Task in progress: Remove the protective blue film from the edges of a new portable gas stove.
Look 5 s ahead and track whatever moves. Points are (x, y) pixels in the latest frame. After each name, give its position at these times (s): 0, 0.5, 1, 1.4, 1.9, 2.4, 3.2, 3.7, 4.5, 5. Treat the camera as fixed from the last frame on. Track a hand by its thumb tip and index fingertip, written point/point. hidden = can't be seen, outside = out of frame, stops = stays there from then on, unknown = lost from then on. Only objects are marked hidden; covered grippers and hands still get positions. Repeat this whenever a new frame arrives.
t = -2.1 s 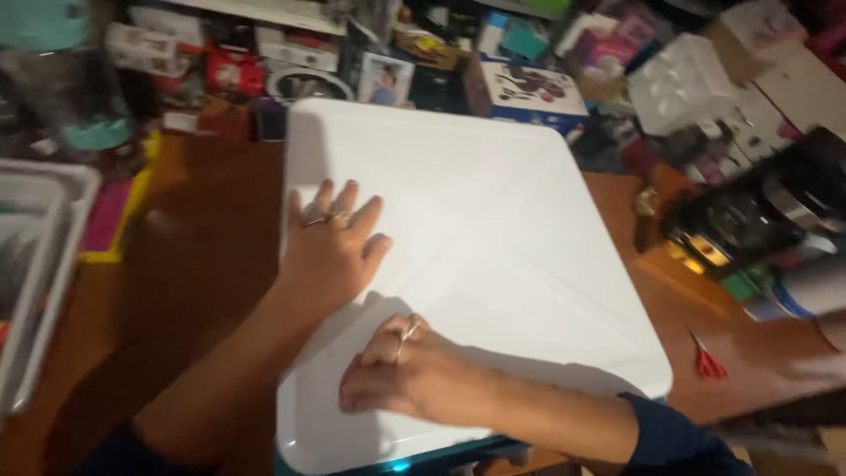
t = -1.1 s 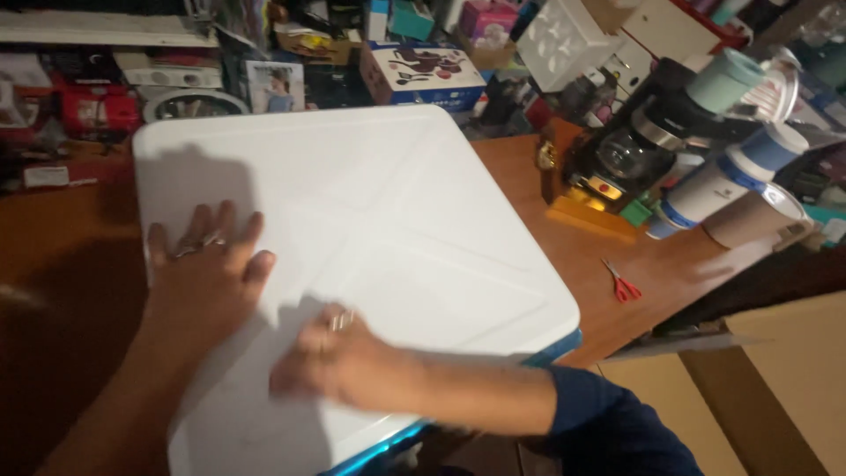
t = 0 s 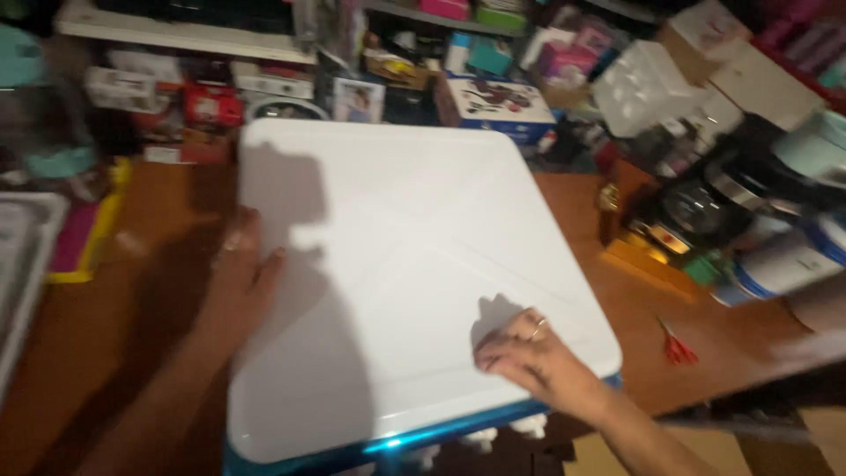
small crumpled wad of film: (481, 357) (291, 343) (315, 169) (323, 262) (306, 174) (262, 210) (259, 236) (263, 246) (257, 249) (254, 250)
left hand: (276, 258)/(252, 216) (257, 265)/(247, 231) (270, 276)/(249, 236) (267, 275)/(248, 234) (255, 269)/(249, 236) (262, 282)/(252, 233) (255, 284)/(252, 235) (253, 287)/(251, 234) (264, 290)/(257, 241) (248, 266)/(249, 237)
right hand: (491, 376)/(479, 362) (301, 350)/(287, 343) (315, 174)/(315, 170) (330, 268)/(326, 261) (306, 176)/(307, 180) (265, 219)/(262, 209) (262, 246)/(260, 244) (266, 248)/(265, 255) (254, 217)/(273, 228) (262, 257)/(255, 249)

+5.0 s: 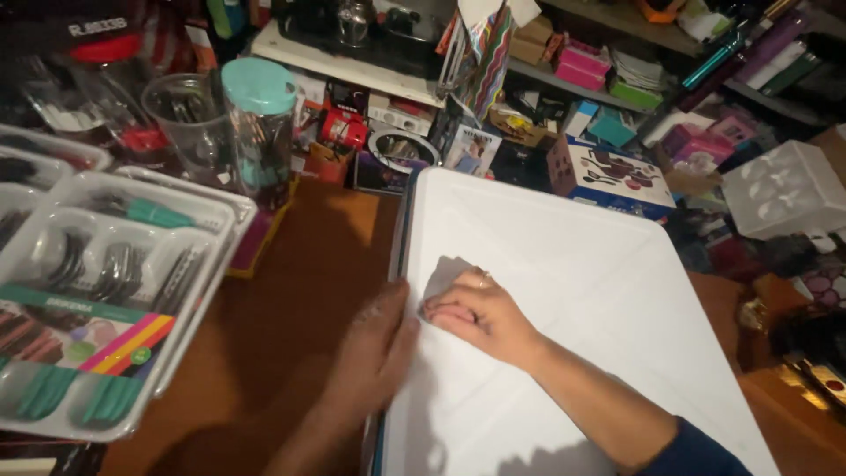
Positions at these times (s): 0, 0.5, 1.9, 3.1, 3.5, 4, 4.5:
small crumpled wad of film: (426, 311) (451, 275) (454, 275) (406, 350) (421, 164) (398, 402) outside
left hand: (410, 322)/(409, 290) (395, 286)/(391, 299) (418, 253)/(396, 250) (392, 282)/(398, 253) (391, 283)/(396, 255) (395, 289)/(402, 261) (394, 302)/(409, 268)
right hand: (432, 320)/(426, 310) (449, 279)/(453, 273) (451, 280)/(455, 275) (413, 354)/(408, 346) (418, 166)/(429, 160) (386, 413)/(393, 416) outside

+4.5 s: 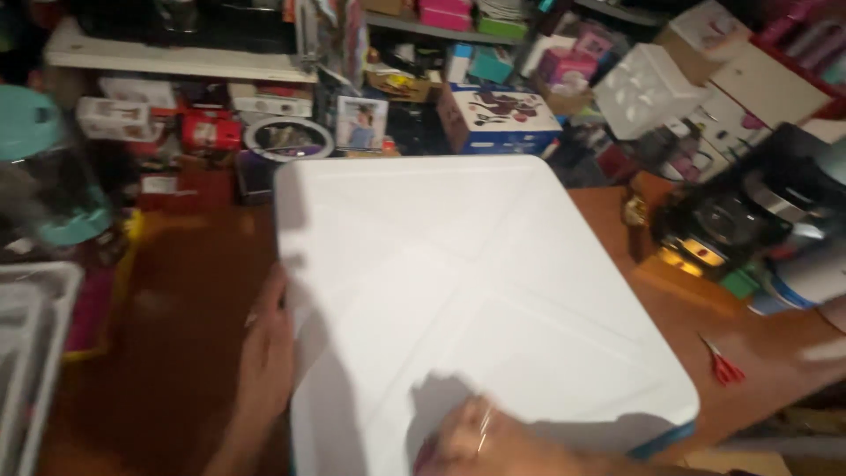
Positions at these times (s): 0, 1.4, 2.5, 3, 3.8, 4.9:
small crumpled wad of film: (424, 457) outside (306, 455) outside (287, 147) (362, 143)
left hand: (275, 310)/(292, 265) (292, 309)/(282, 268) (313, 294)/(298, 253) (288, 298)/(290, 258) (316, 310)/(279, 257) (319, 309)/(286, 257)
right hand: outside/(420, 475) outside (306, 474)/(308, 455) outside (281, 154)/(292, 154) (359, 152)/(362, 146)

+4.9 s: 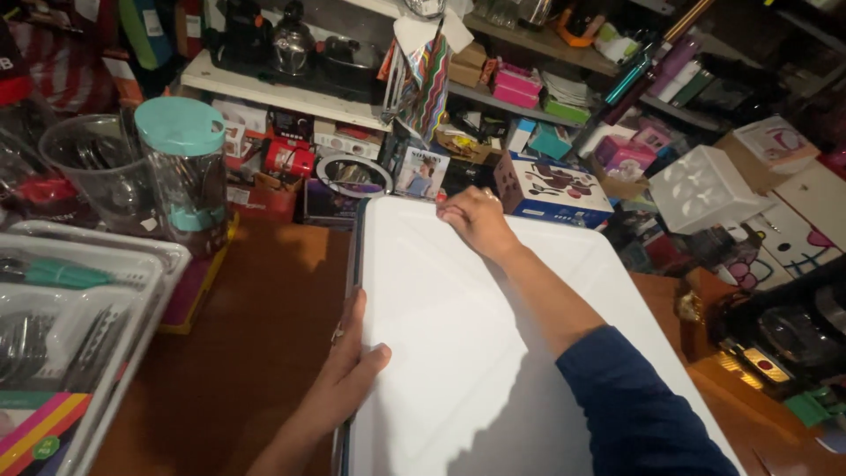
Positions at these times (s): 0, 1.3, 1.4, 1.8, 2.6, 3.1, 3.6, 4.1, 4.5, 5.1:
small crumpled wad of film: (442, 209) (431, 207) (423, 205) (450, 209) (528, 226) (588, 261) (610, 358) (502, 301) (412, 235) (525, 232)
left hand: (380, 351)/(359, 297) (380, 356)/(360, 301) (380, 356)/(361, 300) (381, 355)/(362, 299) (365, 352)/(347, 298) (356, 349)/(336, 302) (367, 350)/(372, 307) (362, 349)/(347, 296) stops
right hand: (438, 216)/(441, 211) (429, 213)/(428, 207) (419, 205)/(419, 212) (448, 217)/(449, 214) (523, 232)/(522, 227) (586, 266)/(584, 262) (614, 369)/(608, 359) (505, 306)/(501, 300) (413, 238)/(412, 243) (523, 236)/(522, 232)

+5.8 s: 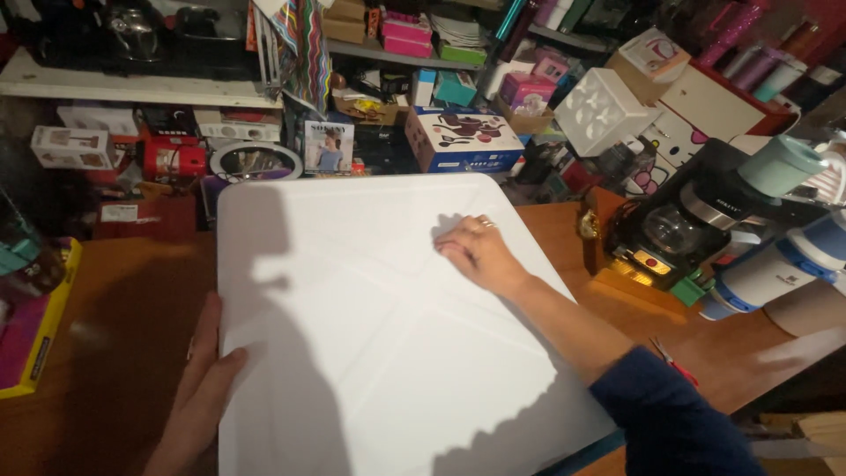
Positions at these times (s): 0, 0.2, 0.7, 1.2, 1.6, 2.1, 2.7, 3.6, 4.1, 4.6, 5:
small crumpled wad of film: (439, 243) (404, 265) (415, 256) (415, 248) (419, 254) (463, 245) (360, 314) hidden hidden hidden hidden
left hand: (234, 352)/(209, 300) (234, 355)/(210, 302) (240, 356)/(214, 304) (244, 357)/(215, 304) (243, 361)/(216, 307) (224, 365)/(200, 316) (232, 365)/(208, 314) (250, 347)/(225, 297) (231, 360)/(206, 307) (243, 357)/(217, 301) (236, 361)/(211, 309)
right hand: (439, 252)/(433, 246) (409, 270)/(402, 269) (411, 256)/(415, 264) (426, 250)/(397, 233) (415, 261)/(427, 267) (462, 251)/(467, 249) (368, 317)/(362, 316) (359, 198)/(362, 210) (349, 175)/(353, 179) (437, 198)/(434, 205) (339, 237)/(326, 237)

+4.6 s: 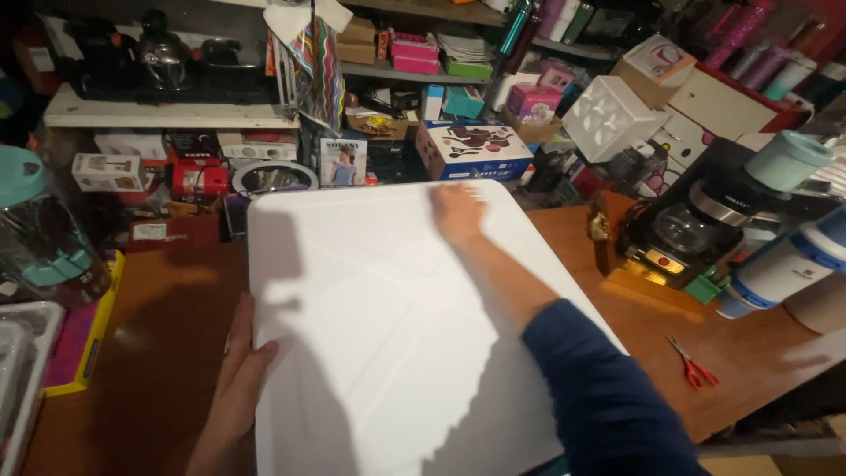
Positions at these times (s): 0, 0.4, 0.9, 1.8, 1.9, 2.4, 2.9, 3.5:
left hand: (267, 347)/(243, 297) (262, 349)/(238, 305) (269, 345)/(247, 297) (265, 350)/(244, 305) (265, 351)/(241, 303) (253, 355)/(231, 312) (257, 358)/(237, 311) (258, 356)/(241, 310)
right hand: (443, 200)/(441, 208) (351, 239)/(340, 239) (416, 253)/(396, 237) (447, 278)/(440, 265) (399, 281)/(395, 266) (373, 384)/(356, 367) (420, 388)/(410, 380) (512, 408)/(494, 385)

